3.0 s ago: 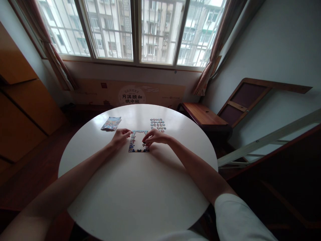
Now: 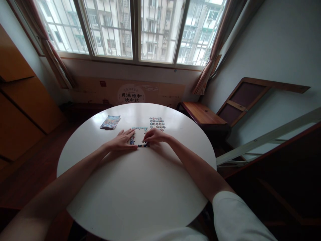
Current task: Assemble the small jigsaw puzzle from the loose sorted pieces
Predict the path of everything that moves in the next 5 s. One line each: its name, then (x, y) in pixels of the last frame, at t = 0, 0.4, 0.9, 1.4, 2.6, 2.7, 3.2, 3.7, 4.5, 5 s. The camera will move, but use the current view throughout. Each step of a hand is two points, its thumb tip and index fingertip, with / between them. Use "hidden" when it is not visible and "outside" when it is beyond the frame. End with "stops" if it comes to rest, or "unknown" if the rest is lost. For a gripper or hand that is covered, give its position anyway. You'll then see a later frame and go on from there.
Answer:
right hand: (145, 141)/(144, 141) (145, 142)/(144, 142) (144, 143)/(144, 143) (146, 142)/(146, 141) (144, 143)/(147, 142) (144, 141)/(148, 141) (145, 138)/(148, 138) (167, 124)/(167, 123) (165, 127)/(165, 125) (166, 127)/(166, 127)

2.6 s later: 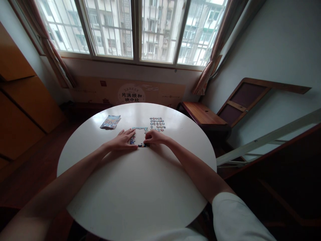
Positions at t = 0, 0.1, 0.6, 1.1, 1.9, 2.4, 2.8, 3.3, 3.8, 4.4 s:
small dark jigsaw piece: (164, 127) (164, 127) (164, 127) (164, 127) (164, 126) (165, 126) (165, 126) (165, 125) (149, 126) (140, 135)
right hand: (144, 143)/(147, 142) (144, 141)/(148, 141) (145, 138)/(148, 139) (167, 124)/(167, 124) (165, 127)/(165, 125) (166, 127)/(166, 127) (166, 127)/(166, 126) (166, 127)/(165, 126) (150, 128)/(149, 127) (142, 136)/(141, 135)

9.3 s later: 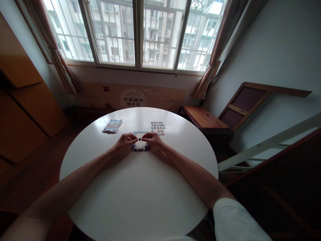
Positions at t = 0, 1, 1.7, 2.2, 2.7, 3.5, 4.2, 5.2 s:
small dark jigsaw piece: (140, 139) (139, 139) (139, 138) (139, 146) stops
left hand: (138, 140)/(137, 141) (138, 139)/(137, 141) (138, 139)/(137, 140) (136, 144)/(132, 146) stops
right hand: (141, 140)/(142, 139) (142, 139)/(142, 140) (143, 139)/(141, 140) (141, 145)/(140, 147) (141, 146)/(139, 148) stops

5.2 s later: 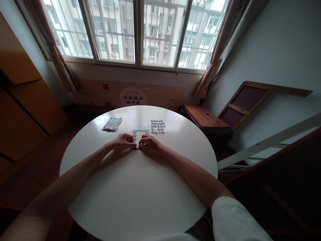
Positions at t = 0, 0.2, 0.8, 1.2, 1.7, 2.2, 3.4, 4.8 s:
right hand: (140, 146)/(139, 147) (141, 147)/(138, 147) (142, 146)/(137, 148) (146, 138)/(141, 138) (146, 140)/(141, 140) stops

